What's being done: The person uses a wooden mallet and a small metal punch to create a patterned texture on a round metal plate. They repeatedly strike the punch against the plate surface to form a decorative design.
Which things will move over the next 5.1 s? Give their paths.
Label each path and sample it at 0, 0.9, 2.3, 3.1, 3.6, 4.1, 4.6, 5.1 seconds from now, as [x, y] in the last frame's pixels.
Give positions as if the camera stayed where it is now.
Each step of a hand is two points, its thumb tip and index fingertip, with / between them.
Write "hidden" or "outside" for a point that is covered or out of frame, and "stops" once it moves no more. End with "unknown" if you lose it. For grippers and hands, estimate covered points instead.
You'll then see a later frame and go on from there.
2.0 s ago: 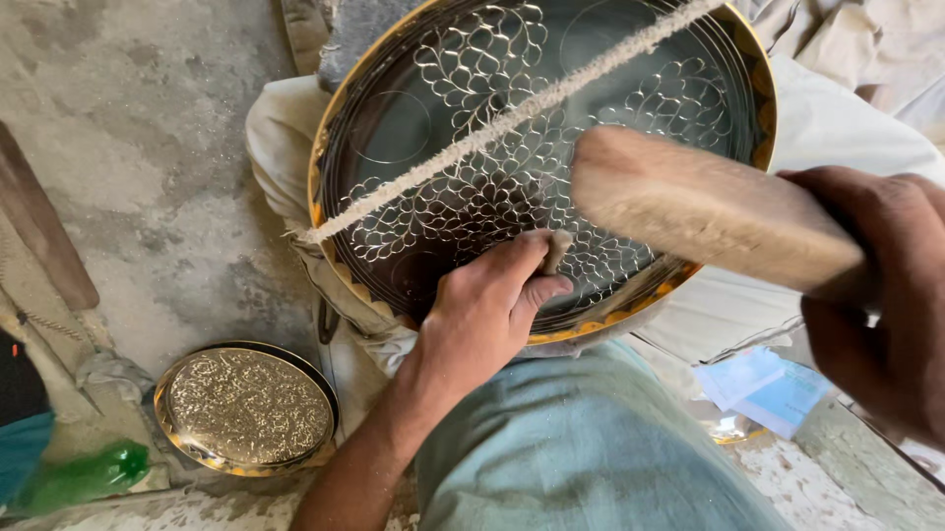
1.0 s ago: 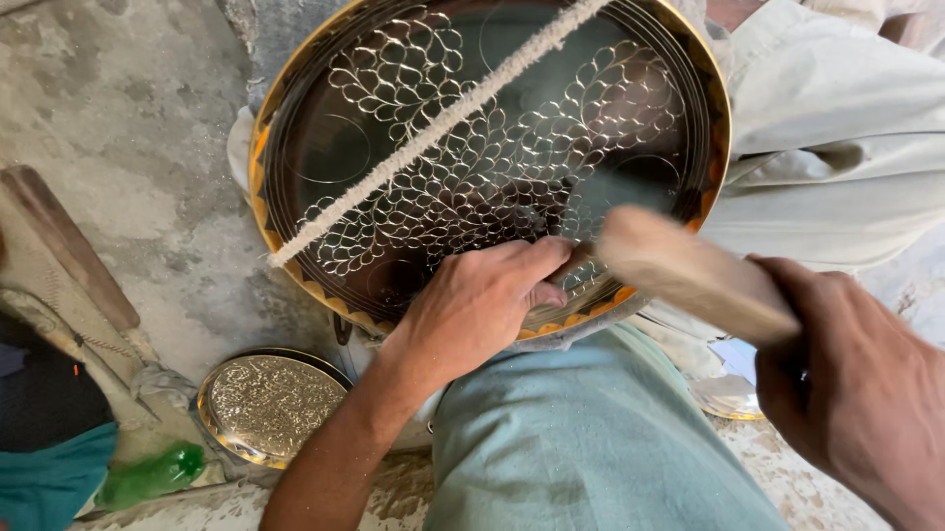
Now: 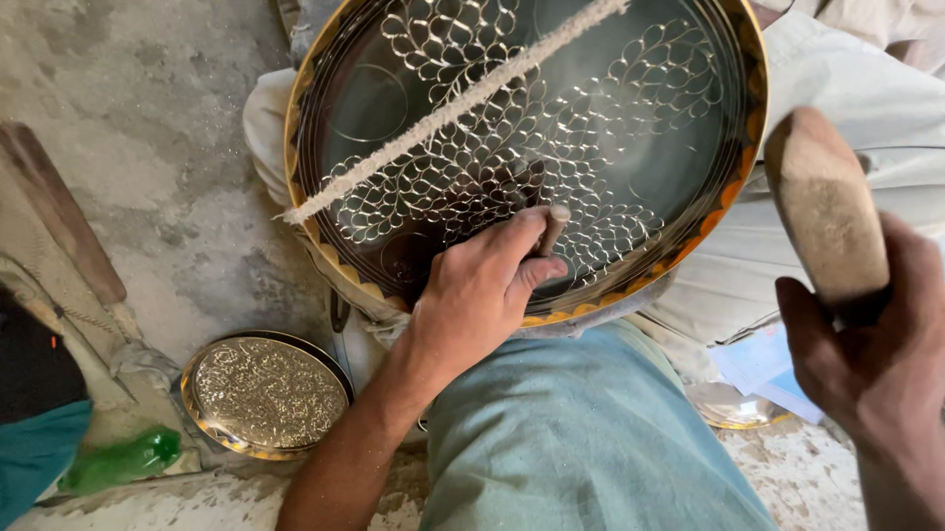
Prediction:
wooden mallet: [830, 221] [547, 192] [710, 325] [592, 221] outside [929, 318] [919, 314] outside
small metal punch: [549, 233] [486, 258] [625, 298] [496, 256] [407, 272] [405, 409] [448, 356] [486, 258]
left hand: [563, 265]/[556, 213] [516, 254]/[491, 246] [594, 288]/[625, 275] [525, 269]/[504, 253] [450, 279]/[430, 274] [442, 419]/[422, 390] [493, 367]/[461, 341] [533, 272]/[489, 263]
right hand: [786, 290]/[855, 233] [726, 214]/[658, 121] [741, 370]/[760, 315] [711, 235]/[677, 158] [866, 276]/outside [852, 307]/[870, 302] [849, 310]/[879, 307] [842, 280]/[896, 254]

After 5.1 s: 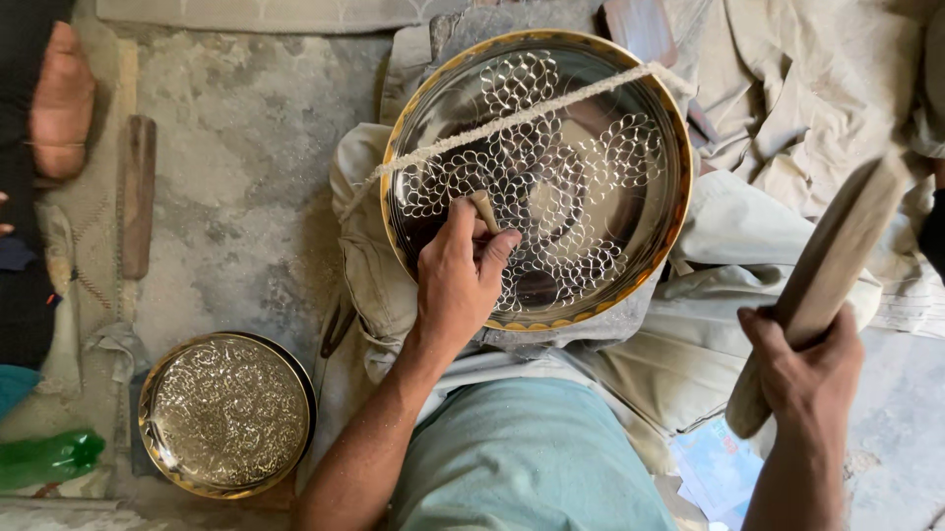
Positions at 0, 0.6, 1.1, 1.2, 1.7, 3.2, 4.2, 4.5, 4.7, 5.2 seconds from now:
wooden mallet: [817, 292] [602, 156] [740, 251] [643, 268] [678, 179] [645, 213] [586, 194] [596, 181] [637, 210] [744, 275]
small metal punch: [486, 215] [515, 214] [572, 242] [559, 249] [505, 210] [524, 219] [486, 258] [499, 219] [516, 218] [591, 250]
left hand: [519, 232]/[487, 222] [526, 239]/[515, 211] [536, 245]/[569, 231] [528, 242]/[569, 232] [524, 232]/[508, 202] [537, 225]/[530, 206] [517, 249]/[502, 238] [526, 232]/[509, 222] [538, 226]/[519, 208] [559, 255]/[589, 241]
right hand: [748, 311]/[785, 300] [683, 212]/[669, 155] [680, 313]/[718, 273] [690, 310]/[721, 266] [680, 252]/[698, 197] [730, 258]/[715, 196] [698, 219]/[681, 167] [712, 229]/[698, 182] [728, 249]/[717, 205] [717, 310]/[723, 278]

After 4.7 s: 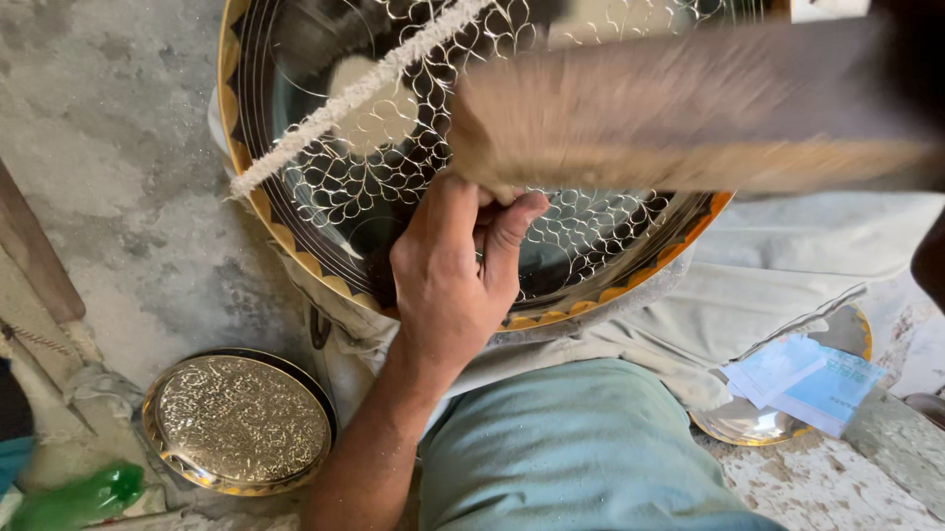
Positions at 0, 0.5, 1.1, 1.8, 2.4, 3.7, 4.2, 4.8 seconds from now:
wooden mallet: [694, 115] [878, 188] [878, 229] [633, 124] [402, 193] [867, 264] [562, 96] [449, 170]
small metal punch: [502, 195] [627, 201] [506, 187] [518, 209] [480, 278] [495, 238] [477, 238] [495, 237]
left hand: [541, 201]/[503, 175] [578, 215]/[623, 189] [540, 217]/[511, 179] [539, 222]/[521, 183] [505, 251]/[493, 248] [545, 246]/[513, 242] [526, 232]/[496, 236] [542, 238]/[514, 244]
right hand: [868, 162]/[851, 86] [827, 245]/[839, 197] [797, 277]/[858, 228] [799, 127]/[766, 92] [705, 190]/[680, 132] [794, 271]/[828, 255] [725, 204]/[763, 70] [668, 154]/[613, 74]

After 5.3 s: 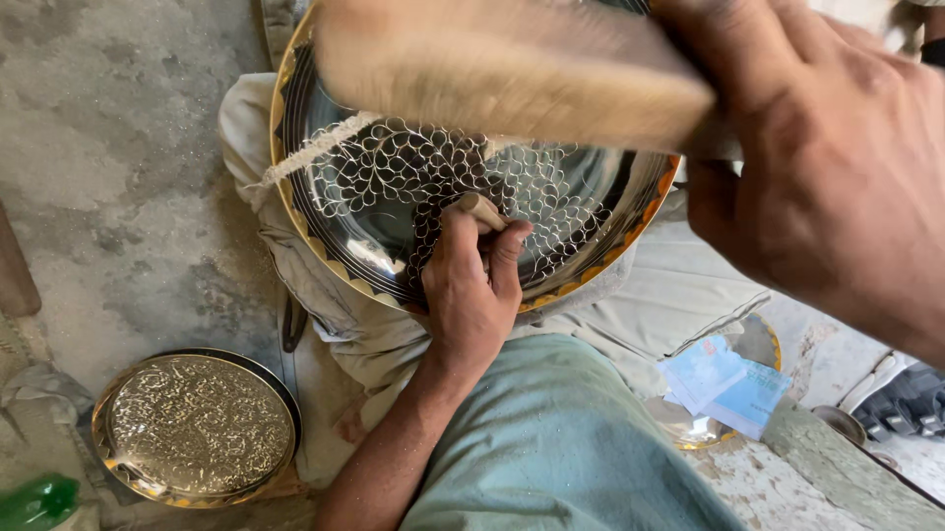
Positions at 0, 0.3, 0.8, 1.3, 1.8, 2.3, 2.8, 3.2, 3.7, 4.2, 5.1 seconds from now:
wooden mallet: [524, 71] [593, 147] [640, 140] [687, 176] [795, 158] [711, 262] [683, 323] [664, 331] [750, 330] [729, 342] [672, 254]
small metal punch: [486, 214] [504, 213] [522, 209] [548, 210] [571, 213] [589, 231] [600, 265] [583, 300] [603, 239] [607, 268] [578, 233]
left hand: [527, 225]/[497, 227] [539, 223]/[510, 222] [553, 224]/[525, 210] [566, 234]/[553, 195] [569, 248]/[565, 211] [573, 258]/[586, 221] [564, 284]/[598, 257] [551, 297]/[591, 296] [560, 232]/[606, 227] [582, 250]/[627, 254] [532, 231]/[579, 220]
right hand: [698, 126]/[655, 54] [745, 141]/[692, 54] [796, 156]/[726, 99] [829, 200]/[788, 138] [816, 256]/[811, 187] [771, 308]/[785, 251] [704, 361]/[740, 335] [687, 368]/[708, 348] [664, 348]/[690, 344] [641, 348]/[675, 342] [676, 290]/[706, 287]

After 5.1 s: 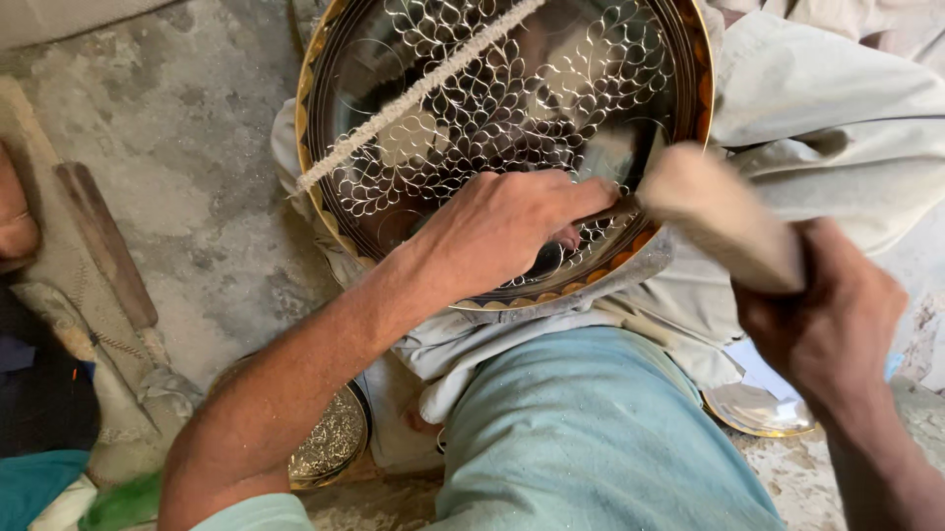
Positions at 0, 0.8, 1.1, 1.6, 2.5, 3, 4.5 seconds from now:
wooden mallet: [727, 221] [847, 188] [824, 117] [774, 80] [545, 135] [489, 190] [366, 184]
small metal punch: [613, 208] [573, 189] [559, 185] [533, 190] [483, 213] [476, 255] [481, 245]
left hand: [564, 211]/[612, 195] [540, 208]/[568, 178] [538, 215]/[550, 174] [531, 219]/[528, 178] [514, 229]/[479, 207] [506, 247]/[473, 250] [523, 237]/[492, 250]
right hand: [733, 260]/[771, 254] [757, 228]/[779, 214] [758, 209]/[776, 176] [762, 157]/[746, 108] [686, 142]/[616, 72] [600, 149]/[538, 96] [596, 125]/[514, 69]

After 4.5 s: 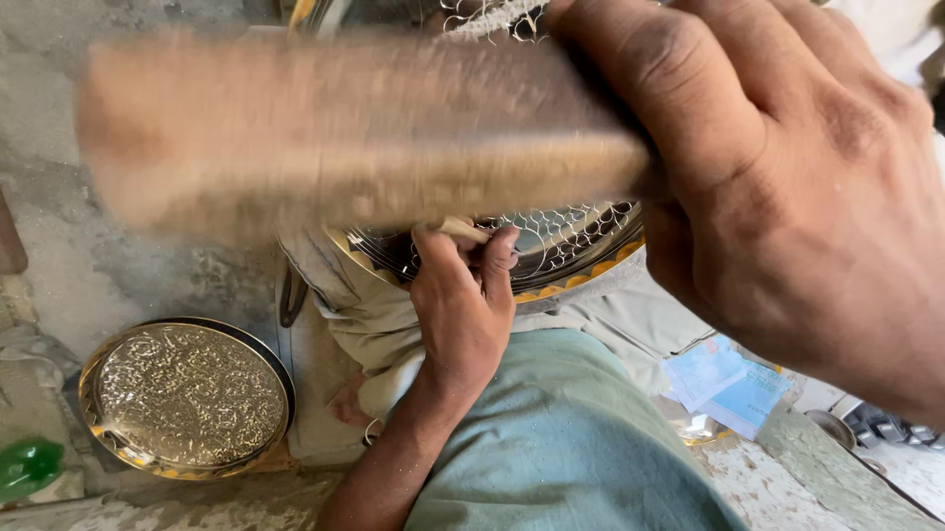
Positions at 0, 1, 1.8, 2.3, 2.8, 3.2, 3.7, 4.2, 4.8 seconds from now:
wooden mallet: [376, 136] [836, 225] [845, 240] [762, 121] [488, 151] [583, 152] [643, 132] [718, 244] [828, 254]
small metal punch: [468, 235] [624, 220] [599, 197] [550, 196] [475, 232] [484, 238] [516, 206] [611, 233] [621, 213]
left hand: [516, 234]/[478, 242] [570, 230]/[611, 221] [577, 234]/[594, 191] [547, 228]/[545, 193] [510, 228]/[476, 236] [519, 225]/[489, 208] [548, 221]/[515, 210] [570, 223]/[624, 212] [569, 208]/[630, 195]
right hand: [660, 120]/[594, 33] [768, 314]/[801, 260] [769, 293]/[835, 242] [768, 225]/[767, 160] [668, 133]/[608, 65] [793, 142]/[712, 34] [814, 122]/[739, 28] [784, 299]/[813, 250] [753, 311]/[807, 276]

